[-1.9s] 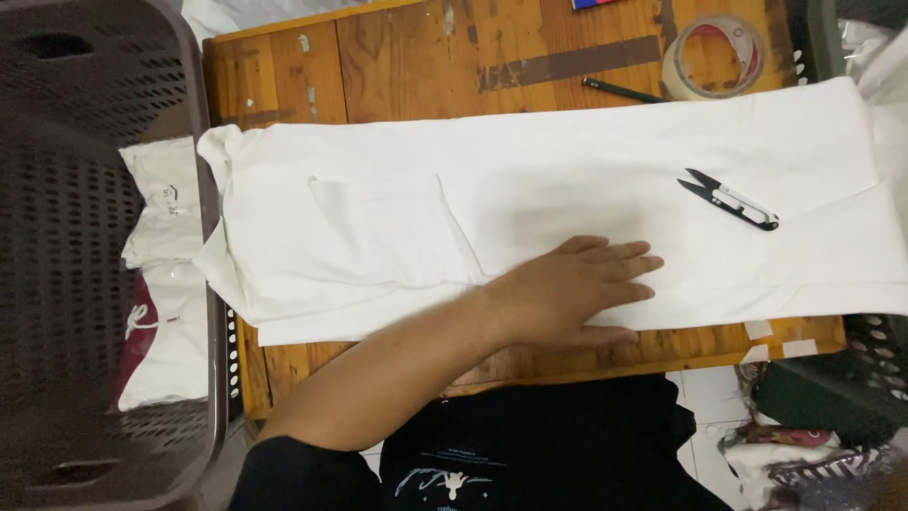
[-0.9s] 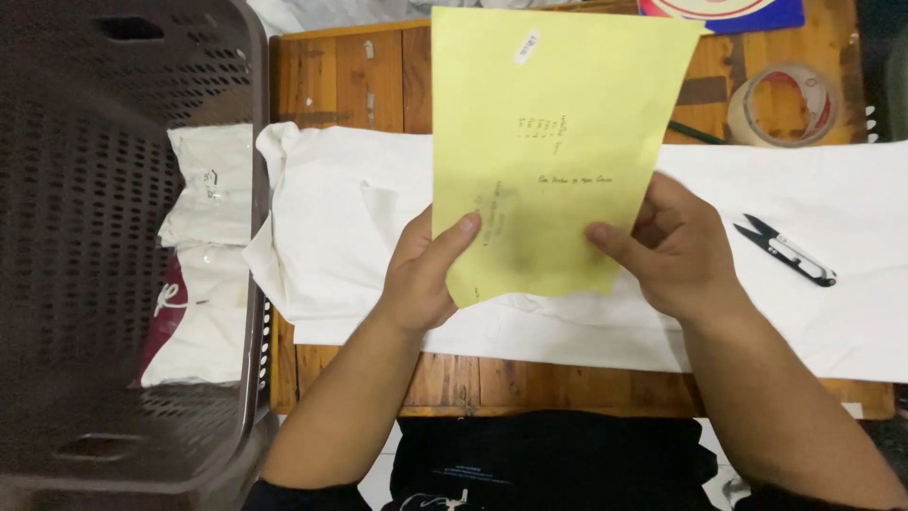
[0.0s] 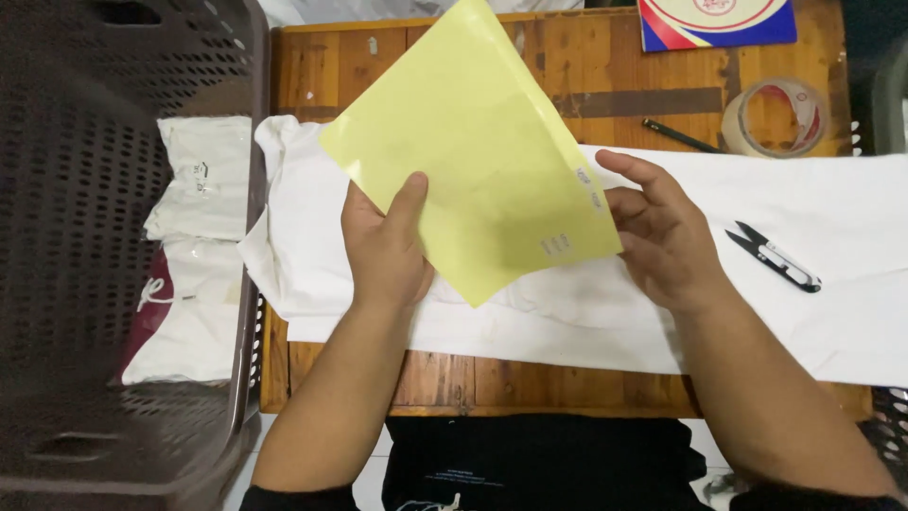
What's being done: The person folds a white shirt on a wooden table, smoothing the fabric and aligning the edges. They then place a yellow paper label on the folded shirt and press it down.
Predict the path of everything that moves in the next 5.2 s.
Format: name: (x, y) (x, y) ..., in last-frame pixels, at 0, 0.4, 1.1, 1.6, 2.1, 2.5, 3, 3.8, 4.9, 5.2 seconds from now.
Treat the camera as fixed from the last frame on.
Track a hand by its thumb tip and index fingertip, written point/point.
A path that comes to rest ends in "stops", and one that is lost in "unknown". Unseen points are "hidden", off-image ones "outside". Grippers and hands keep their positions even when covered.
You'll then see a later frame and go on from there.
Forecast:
yellow sticker backing sheet: (471, 156) (528, 221) (544, 367) (537, 365) (534, 376) (515, 370) (511, 368) (515, 370) (504, 349) (504, 349)
small white label sticker: (582, 176) (601, 192) (553, 305) (563, 323) (573, 329) hidden hidden hidden (580, 353) (570, 333)
small white label sticker: (596, 200) (620, 204) (594, 276) (575, 326) (591, 331) hidden hidden hidden (568, 295) (568, 295)
left hand: (419, 172)/(400, 143) (447, 201)/(335, 161) (531, 316)/(544, 292) (552, 326)/(563, 313) (570, 337)/(572, 320) (540, 332)/(552, 353) (534, 324)/(549, 348) (564, 343)/(559, 353) (568, 357)/(566, 337) (562, 340)/(556, 317)
right hand: (618, 252)/(605, 154) (613, 223)/(617, 184) (579, 312)/(566, 294) (597, 327)/(590, 320) (609, 338)/(601, 321) (576, 353)/(576, 340) (571, 348)/(573, 337) (595, 329)/(596, 319) (589, 368)/(590, 346) (580, 336)/(582, 328)

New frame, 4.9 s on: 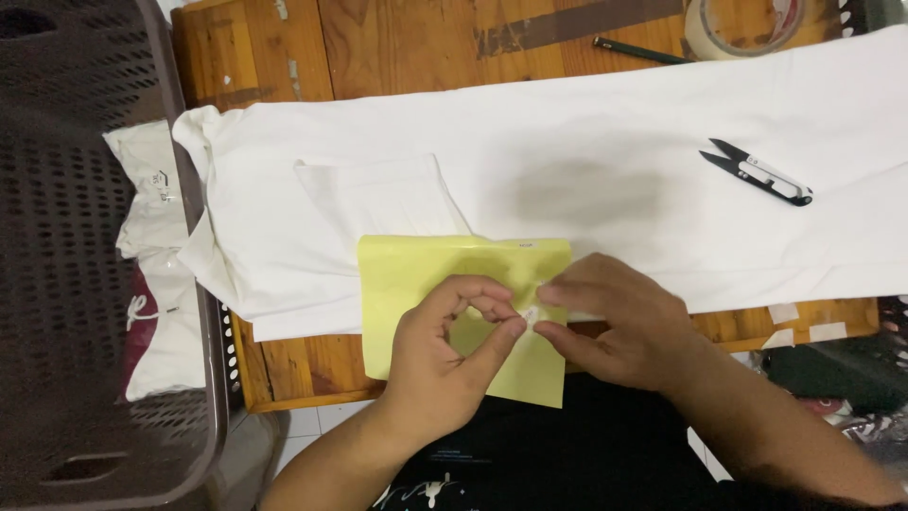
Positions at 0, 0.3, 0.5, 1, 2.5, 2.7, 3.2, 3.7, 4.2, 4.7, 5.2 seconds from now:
yellow sticker backing sheet: (463, 315) (463, 315) (463, 315) (463, 315) (463, 315) (463, 315) (463, 315) (463, 315) (463, 315) (463, 315) (478, 331)
small white label sticker: (531, 315) (519, 296) (517, 282) (491, 171) (527, 142) (489, 172) (491, 166) stops
left hand: (518, 322)/(512, 301) (506, 305)/(496, 281) (500, 294)/(488, 271) (441, 206)/(459, 181) (464, 215)/(461, 181) (471, 226)/(457, 176) (469, 231)/(476, 179) (470, 232)/(483, 184) (464, 235)/(482, 185) (476, 244)/(493, 215) (536, 290)/(531, 278)
right hand: (546, 328)/(541, 305) (531, 296)/(531, 288) (527, 274)/(530, 279) (525, 175)/(499, 171) (575, 165)/(538, 139) (539, 196)/(496, 168) (529, 189)/(495, 173) (541, 185)/(515, 161) (558, 185)/(522, 152) (580, 205)/(559, 161) (549, 291)/(549, 267)

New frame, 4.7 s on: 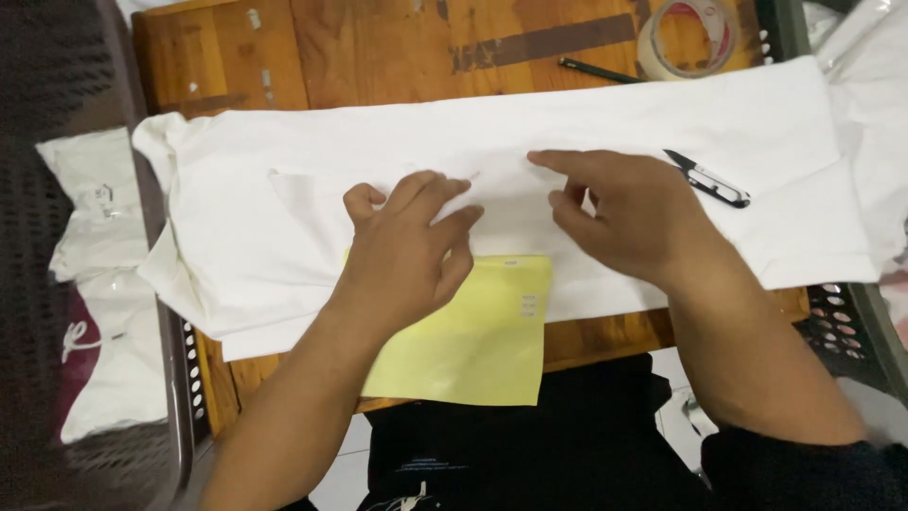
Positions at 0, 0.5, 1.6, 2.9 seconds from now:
small white label sticker: (511, 264) hidden (540, 284) (593, 227)
left hand: (463, 246)/(476, 219) (520, 290)/(513, 280) (528, 291)/(526, 280) (499, 283)/(501, 286)
right hand: (558, 208)/(535, 168) (533, 290)/(531, 268) (550, 286)/(551, 283) (598, 233)/(598, 227)

